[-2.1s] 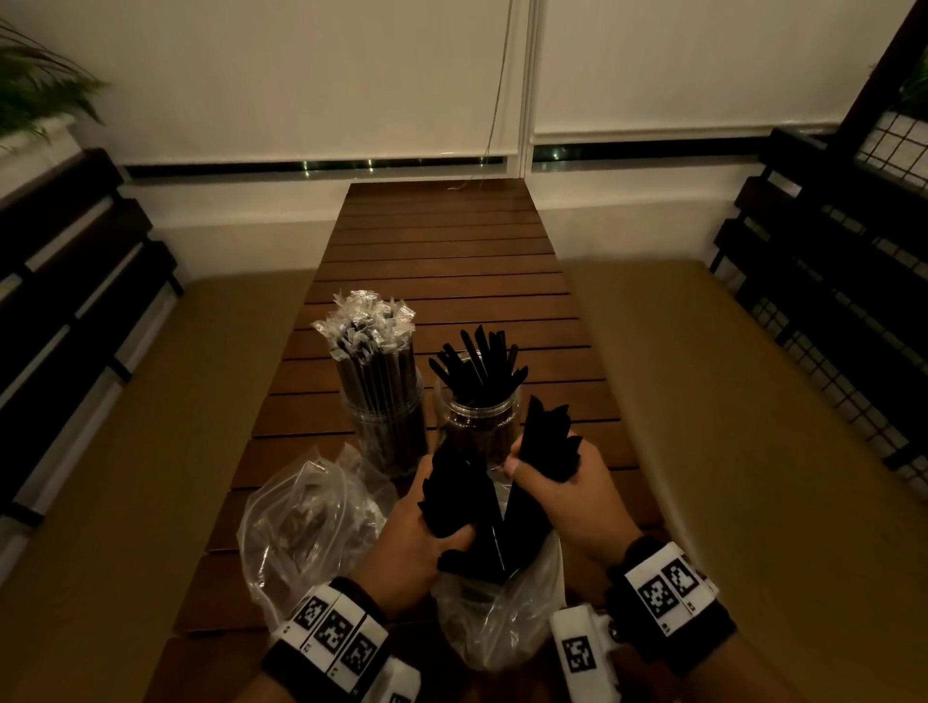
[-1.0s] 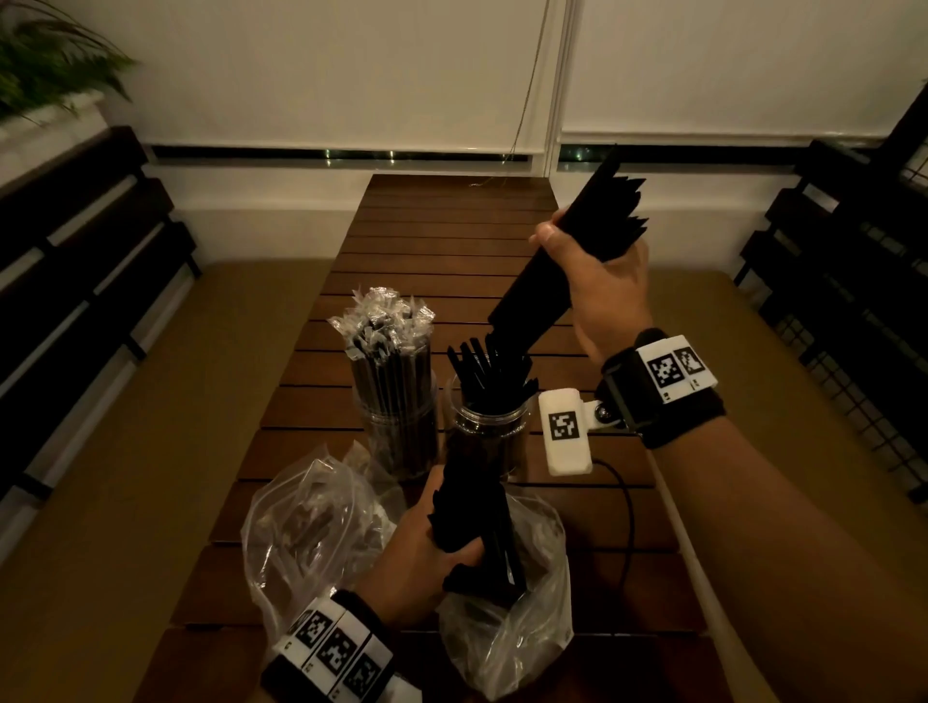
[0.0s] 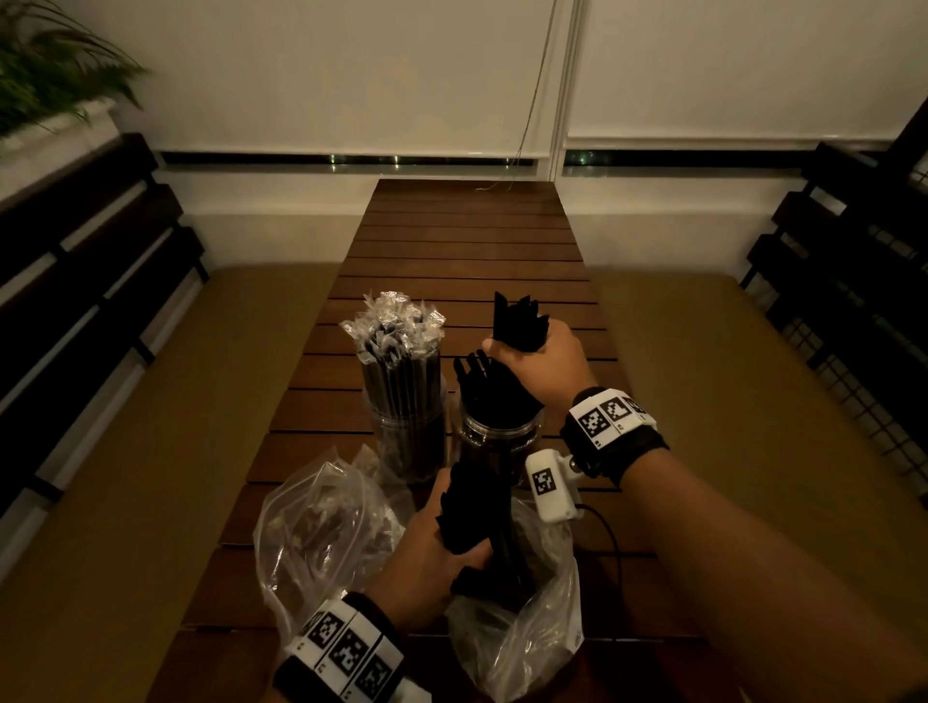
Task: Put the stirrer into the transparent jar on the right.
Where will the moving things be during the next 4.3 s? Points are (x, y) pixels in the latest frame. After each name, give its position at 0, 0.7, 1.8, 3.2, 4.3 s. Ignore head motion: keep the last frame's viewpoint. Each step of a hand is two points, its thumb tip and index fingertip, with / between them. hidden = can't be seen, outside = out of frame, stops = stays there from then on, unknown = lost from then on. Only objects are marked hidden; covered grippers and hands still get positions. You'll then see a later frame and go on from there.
small bundle of black stirrers: (515, 348) (499, 380) hidden hidden hidden
large bundle of black stirrers: (480, 522) (482, 519) (513, 531) (598, 521) (613, 474)
left hand: (503, 525)/(489, 475) (507, 534)/(484, 479) (526, 518)/(510, 450) (522, 466)/(530, 457) (552, 497)/(524, 479)
right hand: (481, 343)/(495, 348) (483, 342)/(478, 319) (481, 554)/(491, 485) (562, 513)/(581, 502) (586, 457)/(600, 437)

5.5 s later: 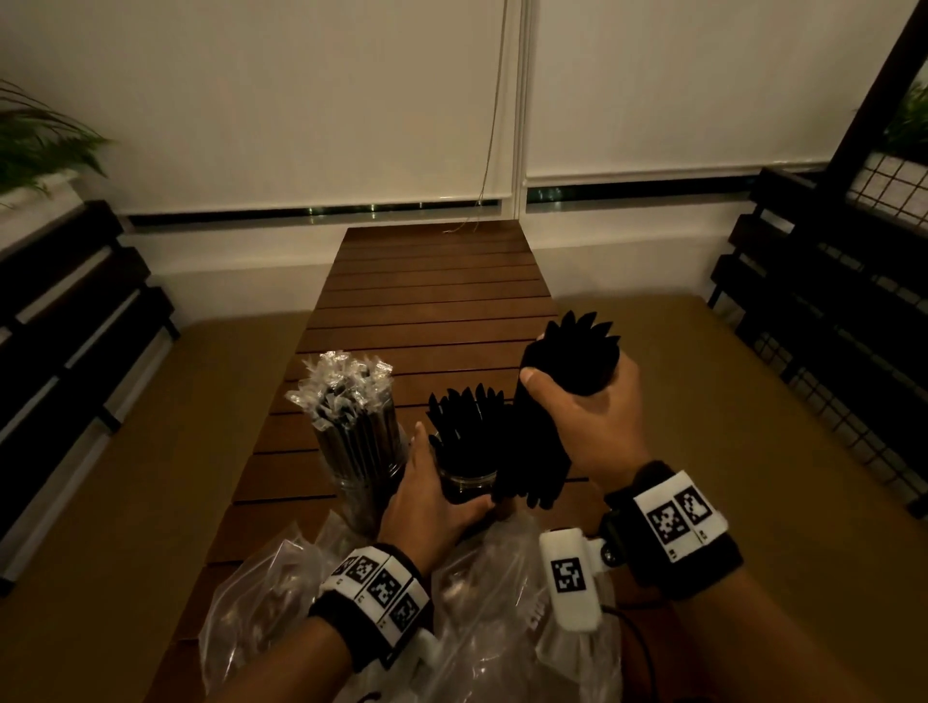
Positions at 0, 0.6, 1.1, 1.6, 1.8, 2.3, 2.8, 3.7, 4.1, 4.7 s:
large bundle of black stirrers: (555, 399) (556, 376) (535, 365) (533, 363) (535, 366) (538, 360) (517, 367) (502, 395) (500, 410) (483, 427)
left hand: (506, 494)/(434, 414) (500, 486)/(457, 433) (501, 487)/(458, 432) (501, 486)/(458, 431) (509, 491)/(457, 420) (505, 486)/(457, 423) (511, 476)/(473, 423) (478, 469)/(443, 422) (473, 490)/(447, 431) (464, 482)/(465, 445)
right hand: (526, 371)/(538, 352) (530, 343)/(559, 331) (510, 329)/(535, 312) (505, 332)/(531, 314) (507, 336)/(532, 318) (512, 324)/(542, 306) (487, 344)/(509, 331) (473, 383)/(486, 366) (471, 402)/(497, 362) (459, 355)/(464, 308)

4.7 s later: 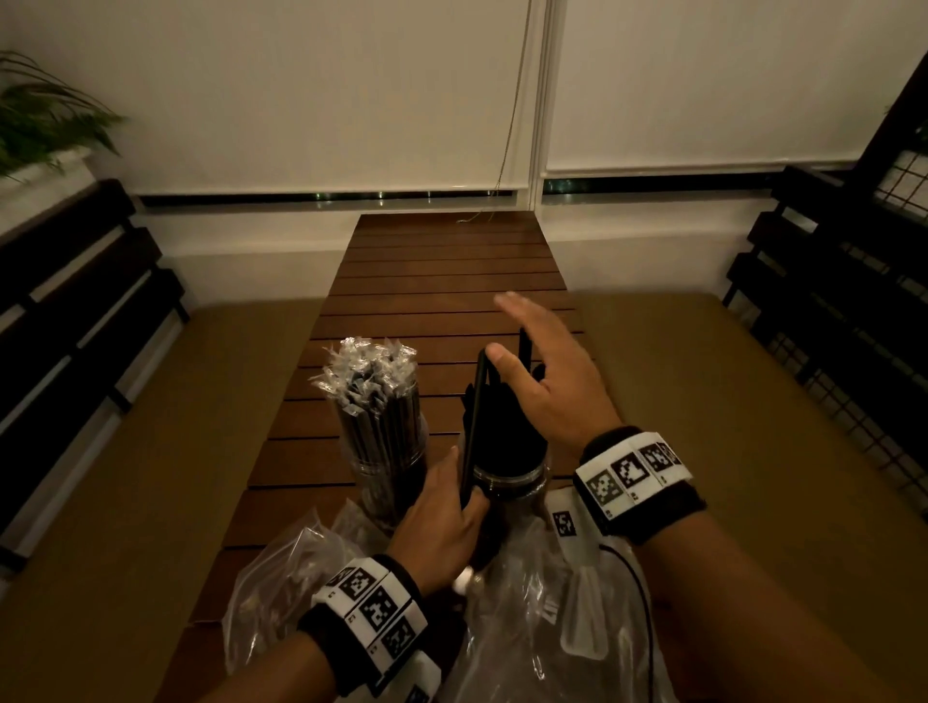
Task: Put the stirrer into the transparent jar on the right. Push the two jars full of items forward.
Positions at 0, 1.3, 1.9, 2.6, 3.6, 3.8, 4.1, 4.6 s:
clear plastic stirrer bag: (544, 616) (544, 616) (544, 616) (544, 616) (544, 616) (544, 616) (544, 616) (565, 697)
left hand: (488, 476)/(488, 437) (532, 478)/(516, 420) (535, 471)/(516, 436) (531, 471)/(504, 433) (532, 471)/(512, 417) (521, 480)/(467, 410) (488, 510)/(478, 479) outside/(547, 641)
right hand: (490, 346)/(496, 297) (557, 355)/(548, 358) (486, 406)/(505, 355) (462, 407)/(465, 385) (455, 407)/(459, 386) (524, 355)/(516, 344) (536, 620)/(556, 511) (556, 675)/(547, 648)

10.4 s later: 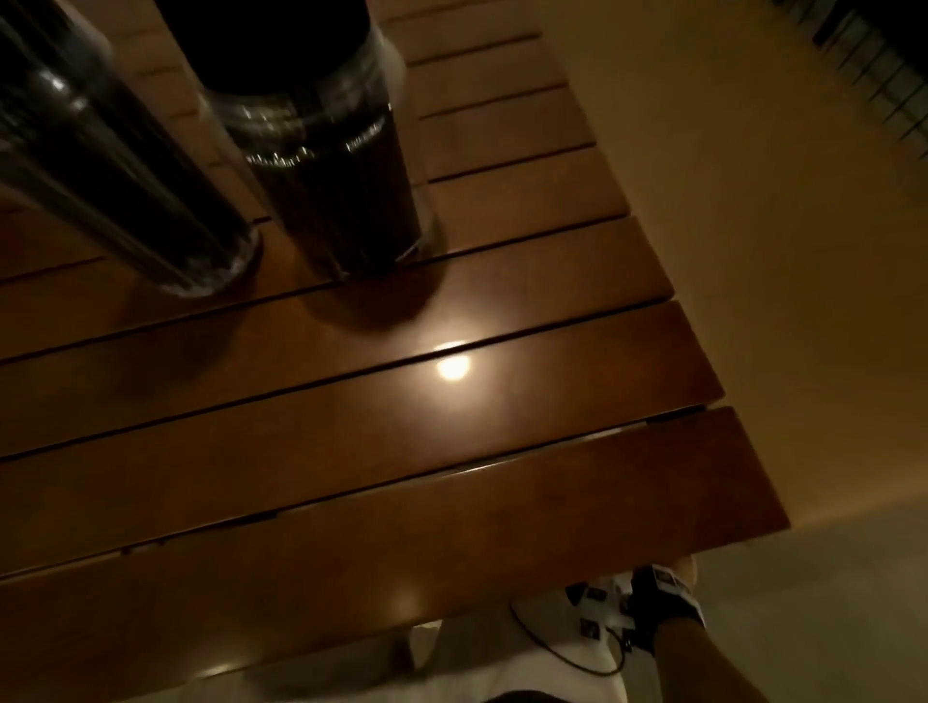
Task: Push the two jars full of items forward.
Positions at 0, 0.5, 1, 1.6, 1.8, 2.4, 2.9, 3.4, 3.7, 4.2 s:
wide transparent jar of black stirrers: (331, 171) (331, 171) (331, 171) (327, 164) (329, 164) (308, 118) (294, 34) outside outside outside
tall clear jar of wrapped straws: (109, 159) (109, 159) (109, 159) (96, 128) (80, 112) (137, 94) (153, 10) outside outside outside

